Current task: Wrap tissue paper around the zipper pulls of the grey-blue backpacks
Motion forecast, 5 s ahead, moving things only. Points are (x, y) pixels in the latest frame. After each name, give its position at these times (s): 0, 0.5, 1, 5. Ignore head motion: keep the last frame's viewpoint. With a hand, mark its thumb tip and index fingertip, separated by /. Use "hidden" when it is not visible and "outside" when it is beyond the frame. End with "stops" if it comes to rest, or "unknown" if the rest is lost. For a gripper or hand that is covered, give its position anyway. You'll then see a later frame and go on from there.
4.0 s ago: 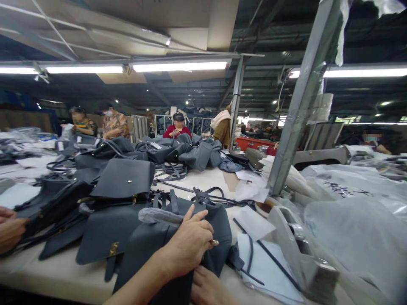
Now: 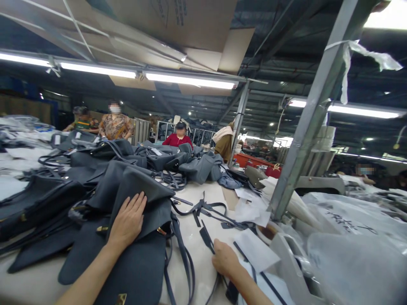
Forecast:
grey-blue backpack: (140, 237) (143, 226) (143, 219) (146, 225)
loose grey-blue straps: (215, 252) (223, 217) (222, 207) (225, 208)
left hand: (141, 214)/(147, 198) (139, 216)/(146, 200) (139, 215)/(147, 200) (188, 213)/(189, 214)
right hand: (221, 256)/(215, 251) (198, 226)/(196, 228) (211, 216)/(213, 214) (216, 249)/(203, 246)

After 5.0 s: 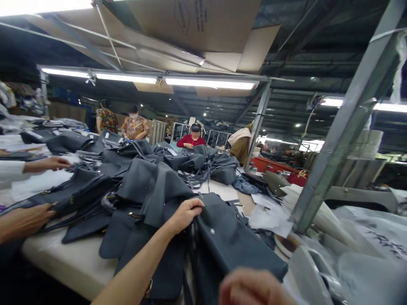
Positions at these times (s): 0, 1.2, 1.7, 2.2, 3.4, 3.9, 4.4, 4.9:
grey-blue backpack: (230, 246) (233, 240) (234, 239) (234, 241) (238, 238) (233, 229) stops
left hand: (203, 212)/(204, 212) (227, 220)/(226, 222) (228, 223)/(227, 224) (198, 214)/(197, 210) (246, 209)/(252, 212) (245, 217)/(246, 221) stops
right hand: (231, 247)/(218, 243) (227, 208)/(227, 208) (228, 210)/(230, 210) (228, 206)/(229, 207) (244, 210)/(244, 215) (245, 216)/(250, 221) stops

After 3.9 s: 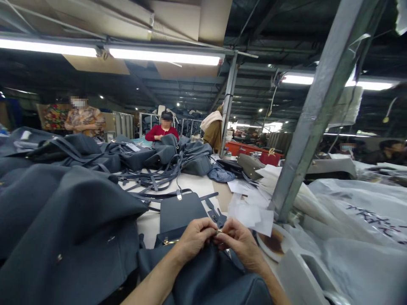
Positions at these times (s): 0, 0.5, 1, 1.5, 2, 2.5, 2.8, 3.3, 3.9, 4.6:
left hand: (217, 232)/(220, 235) (215, 233)/(217, 238) (214, 234)/(217, 239) (215, 234)/(217, 238) (217, 231)/(212, 234) (216, 234)/(214, 238) (215, 229)/(213, 233) (213, 234)/(214, 239) stops
right hand: (217, 233)/(225, 235) (217, 234)/(221, 236) (217, 237)/(221, 237) (219, 235)/(226, 236) (217, 231)/(217, 235) (220, 233)/(223, 239) (224, 224)/(224, 231) (219, 228)/(221, 235) (218, 234)/(220, 238) (220, 231)/(219, 233)

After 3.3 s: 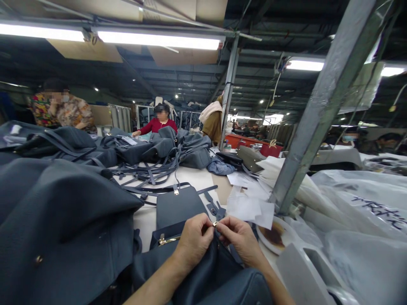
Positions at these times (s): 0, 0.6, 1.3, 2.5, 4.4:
grey-blue backpack: (198, 258) (198, 260) (198, 259) (199, 257) (187, 246)
left hand: (210, 229)/(211, 234) (209, 233)/(213, 237) (208, 232)/(209, 237) (211, 228)/(213, 234) (174, 194)/(174, 195)
right hand: (216, 223)/(218, 230) (215, 229)/(218, 233) (218, 227)/(216, 228) (217, 223)/(220, 233) (223, 233)/(212, 229)

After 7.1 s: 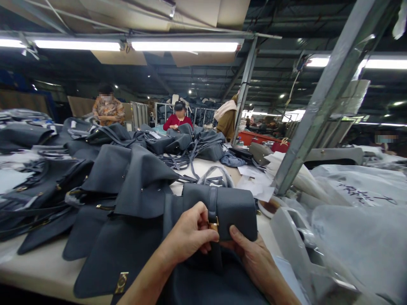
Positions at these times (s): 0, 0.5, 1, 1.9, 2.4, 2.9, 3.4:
left hand: (217, 236)/(206, 223) (222, 233)/(206, 221) (217, 233)/(206, 219) (214, 231)/(206, 218) (210, 227)/(208, 220) (214, 224)/(207, 219) (212, 221)/(208, 230)

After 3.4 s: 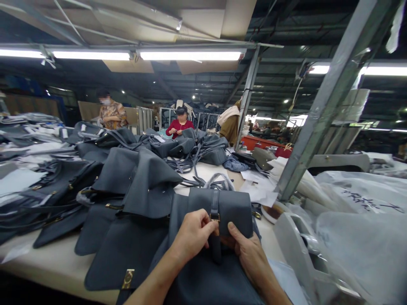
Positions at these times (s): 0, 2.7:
grey-blue backpack: (213, 248) (215, 234)
left hand: (215, 222)/(211, 230) (245, 212)/(269, 203)
right hand: (229, 222)/(222, 220) (212, 257)/(212, 246)

